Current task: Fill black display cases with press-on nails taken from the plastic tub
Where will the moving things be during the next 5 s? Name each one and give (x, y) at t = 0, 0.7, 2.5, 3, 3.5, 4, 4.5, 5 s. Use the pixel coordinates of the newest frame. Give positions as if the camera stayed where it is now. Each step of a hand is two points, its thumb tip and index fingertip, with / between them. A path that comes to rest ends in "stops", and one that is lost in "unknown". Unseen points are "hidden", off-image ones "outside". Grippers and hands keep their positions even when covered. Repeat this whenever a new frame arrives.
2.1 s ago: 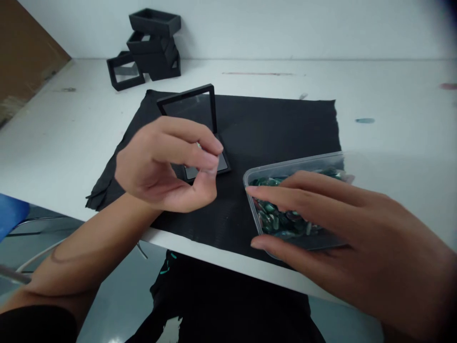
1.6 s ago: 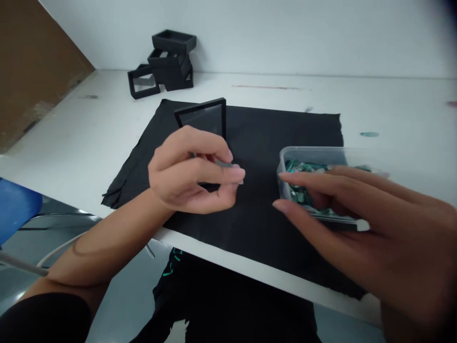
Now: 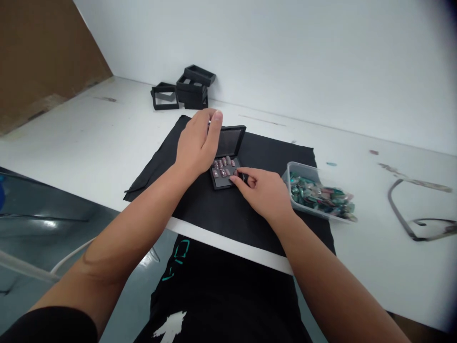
mauve press-on nail: hidden hidden (340, 188) (365, 176) (455, 157) (322, 167) (240, 173) (242, 175)
right hand: (233, 176)/(234, 171) (234, 174)/(232, 168) (351, 189)/(342, 190) (361, 180)/(363, 184) (433, 161)/(431, 179) (332, 188)/(322, 204) (231, 172)/(241, 181) (237, 173)/(245, 182)

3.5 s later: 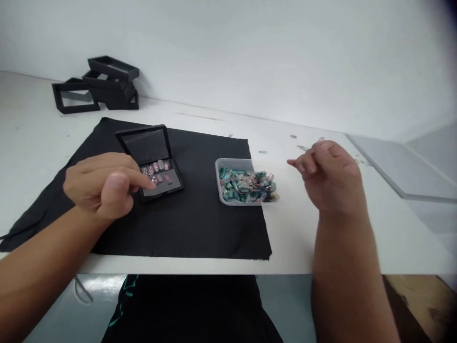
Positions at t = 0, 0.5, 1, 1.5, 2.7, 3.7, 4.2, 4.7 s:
mauve press-on nail: (321, 140) (235, 163) (163, 182) (175, 181) (172, 179) (174, 180) (171, 180) (167, 182)
right hand: (309, 145)/(312, 160) (157, 216)/(183, 225) (151, 184)/(170, 190) (170, 180)/(178, 189) (175, 181)/(182, 182) (177, 181)/(176, 182) (176, 180)/(171, 181) (169, 176)/(169, 180)

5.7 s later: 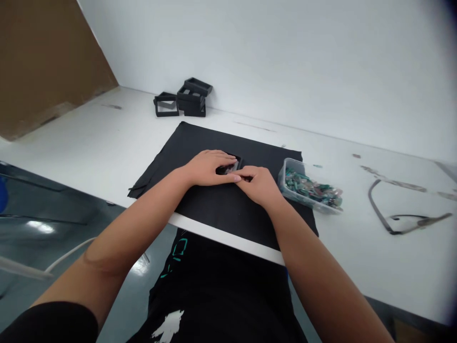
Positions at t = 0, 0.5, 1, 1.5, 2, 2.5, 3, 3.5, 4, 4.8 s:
black hinged display case: (230, 167) (227, 164) (196, 161) (107, 139) (93, 123) stops
black hinged display case: (166, 107) (166, 107) (166, 107) (166, 107) (166, 107) (167, 106) (179, 122) (245, 155) (238, 171) (241, 181)
left hand: (239, 180)/(238, 164) (236, 176)/(235, 162) (205, 170)/(202, 156) (128, 144)/(118, 137) (118, 122)/(106, 114) (176, 113)/(172, 108) (187, 132)/(182, 127) (240, 158)/(235, 149) (244, 170)/(243, 153) (267, 214)/(248, 157)
right hand: (232, 176)/(228, 177) (227, 176)/(229, 174) (225, 176)/(227, 171) (224, 181)/(226, 176) (225, 181)/(224, 178) (227, 181)/(221, 178) (220, 177)/(220, 174) (232, 164)/(233, 158) (235, 159)/(232, 155) (238, 167)/(229, 164)

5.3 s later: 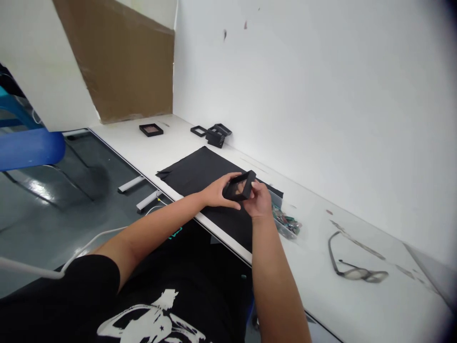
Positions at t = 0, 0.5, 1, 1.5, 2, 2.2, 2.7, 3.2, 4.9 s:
black hinged display case: (239, 187) (238, 193) (230, 183) (235, 189) (235, 188) (234, 190) (232, 189) (232, 190) (228, 192)
left hand: (240, 212)/(242, 174) (232, 226)/(237, 175) (229, 220)/(232, 169) (237, 219)/(242, 182) (245, 213)/(245, 169) (241, 219)/(243, 174) (239, 216)/(239, 165) (238, 212)/(238, 179) (231, 217)/(239, 181)
right hand: (246, 176)/(239, 176) (259, 182)/(250, 188) (236, 186)/(234, 182) (239, 178)/(238, 190) (237, 179)/(235, 186) (236, 180)/(233, 186) (230, 181)/(227, 182) (232, 182)/(228, 183) (230, 184)/(225, 184)

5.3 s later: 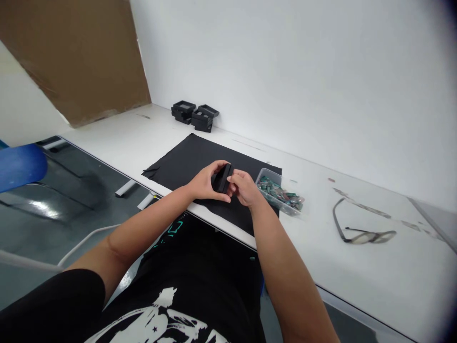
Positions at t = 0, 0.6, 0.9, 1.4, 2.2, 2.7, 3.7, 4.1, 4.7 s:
black hinged display case: (222, 178) (220, 175) (222, 178) (220, 173) (220, 170) (220, 172) (224, 171) (225, 175) (228, 163)
left hand: (228, 204)/(231, 164) (220, 179)/(215, 149) (222, 178)/(223, 150) (211, 156)/(213, 151) (220, 157)/(218, 157) (228, 159)/(228, 167) (224, 164)/(226, 168) (227, 166)/(229, 169) (225, 165)/(225, 166)
right hand: (223, 170)/(219, 172) (232, 168)/(225, 169) (228, 171)/(222, 173) (226, 178)/(221, 178) (224, 181)/(219, 181) (223, 181)/(218, 179) (221, 182)/(216, 182) (222, 178)/(218, 178) (225, 169)/(222, 167)

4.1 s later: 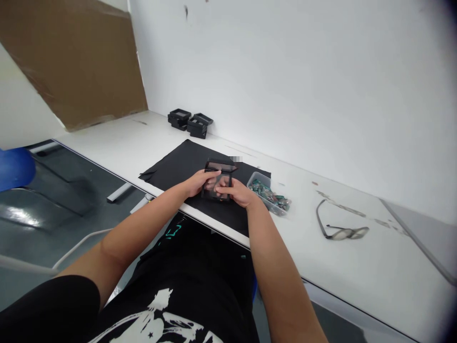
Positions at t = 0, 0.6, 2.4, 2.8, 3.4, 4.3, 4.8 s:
black hinged display case: (219, 178) (221, 167) (218, 150) (212, 153) (216, 155) (226, 162) (227, 162)
pale pink press-on nail: hidden hidden hidden hidden (277, 196) (291, 182) (305, 177)
left hand: (221, 170)/(222, 173) (218, 168)/(219, 170) (217, 157)/(212, 154) (209, 160)/(198, 155) (214, 164)/(210, 161) (225, 173)/(221, 172) (223, 172)/(224, 168)
right hand: (216, 181)/(212, 181) (218, 173)/(216, 171) (206, 180)/(207, 182) (292, 192)/(294, 193) (280, 197)/(279, 197) (292, 183)/(291, 184) (301, 177)/(302, 185)

